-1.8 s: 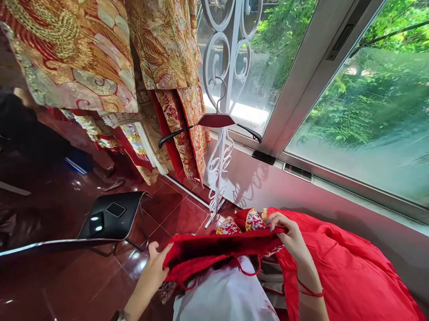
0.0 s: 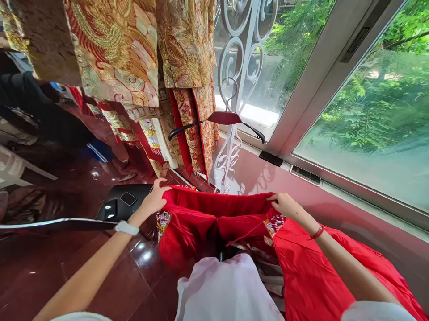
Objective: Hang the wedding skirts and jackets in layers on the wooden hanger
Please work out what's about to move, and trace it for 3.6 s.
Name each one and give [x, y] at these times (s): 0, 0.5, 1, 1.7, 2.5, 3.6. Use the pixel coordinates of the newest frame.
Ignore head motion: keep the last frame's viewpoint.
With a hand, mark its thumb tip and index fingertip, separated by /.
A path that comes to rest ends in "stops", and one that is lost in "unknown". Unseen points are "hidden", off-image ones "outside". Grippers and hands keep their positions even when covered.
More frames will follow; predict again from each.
red embroidered wedding skirt: [216, 221] [213, 191] [219, 174] [213, 184] [215, 196] [210, 188]
right hand: [277, 203]/[265, 203] [262, 163]/[256, 162] [268, 149]/[256, 144] [260, 151]/[247, 145] [286, 165]/[271, 163] [253, 151]/[237, 128]

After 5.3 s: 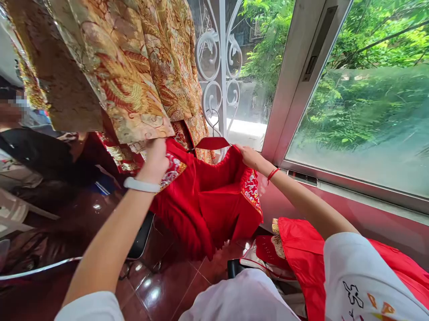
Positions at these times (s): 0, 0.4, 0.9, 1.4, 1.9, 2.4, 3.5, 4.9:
red embroidered wedding skirt: [209, 198] [215, 198] [215, 193] [220, 194] [219, 194] [210, 192] [213, 191] [212, 199]
left hand: [175, 141]/[175, 132] [194, 156]/[191, 152] [191, 157]/[190, 154] [195, 157]/[195, 153] [192, 150]/[194, 155] [164, 135]/[169, 134] [165, 175]/[170, 165] [159, 169]/[157, 171]
right hand: [246, 156]/[233, 147] [248, 154]/[236, 142] [250, 165]/[244, 152] [253, 127]/[245, 129] [239, 146]/[239, 149] [240, 148]/[236, 147] stops

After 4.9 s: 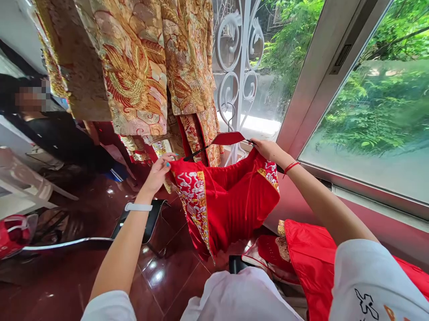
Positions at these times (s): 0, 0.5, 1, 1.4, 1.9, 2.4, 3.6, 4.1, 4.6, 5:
red embroidered wedding skirt: [223, 196] [212, 196] [217, 193] [227, 189] [230, 183] [225, 186] [223, 182] [222, 183] stops
left hand: [173, 162]/[170, 164] [153, 151]/[152, 152] unknown
right hand: [254, 145]/[250, 143] [254, 146]/[250, 143] [252, 147]/[247, 143] [255, 151]/[251, 137] [265, 136]/[257, 137] [250, 159]/[248, 142] [228, 201]/[225, 192] [232, 198]/[227, 195] [235, 207]/[230, 200] [231, 213]/[225, 209]

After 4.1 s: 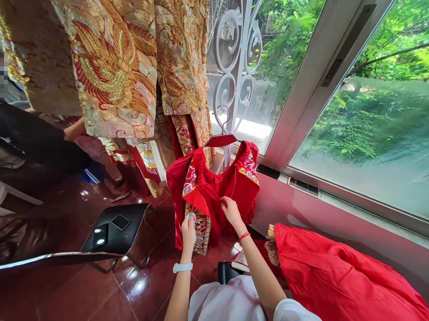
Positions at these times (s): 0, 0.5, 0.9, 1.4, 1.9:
left hand: [192, 215]/[194, 221] [224, 219]/[222, 209] [232, 200]/[233, 186] [190, 210]/[191, 205] [219, 224]/[223, 221]
right hand: [223, 205]/[218, 201] [226, 215]/[222, 208] [222, 221]/[216, 218] [220, 221]/[215, 213] [223, 220]/[222, 215]

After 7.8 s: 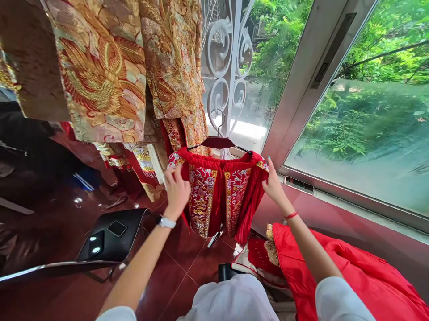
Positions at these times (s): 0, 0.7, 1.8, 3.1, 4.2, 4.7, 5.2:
red embroidered wedding skirt: [218, 192] [216, 193] [213, 203] [216, 198] stops
left hand: [185, 182]/[183, 167] [217, 194]/[219, 199] [192, 258]/[193, 277] [212, 251]/[208, 268] [226, 246]/[223, 262] [211, 264]/[209, 281] [201, 258]/[199, 270]
right hand: [263, 180]/[266, 159] [246, 198]/[242, 195] [208, 175]/[210, 184] [246, 141]/[240, 142] [246, 184]/[247, 175] [210, 174]/[214, 178] [208, 171]/[212, 172]

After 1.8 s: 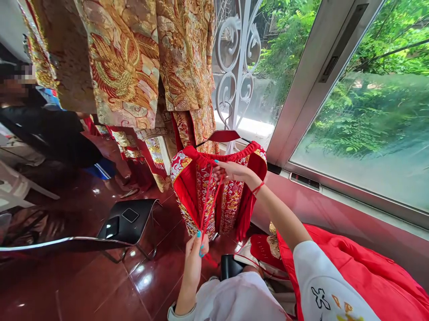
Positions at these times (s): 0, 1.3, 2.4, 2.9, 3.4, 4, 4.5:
left hand: [199, 233]/[198, 251] [216, 230]/[212, 246] [229, 226]/[225, 242] [215, 239]/[212, 255] [206, 236]/[204, 248] [225, 173]/[224, 170] [219, 175]/[219, 183]
right hand: [215, 164]/[216, 172] [251, 134]/[246, 135] [250, 175]/[251, 167] [217, 164]/[220, 168] [214, 161]/[218, 162] [214, 162]/[210, 163] [223, 170]/[219, 167]

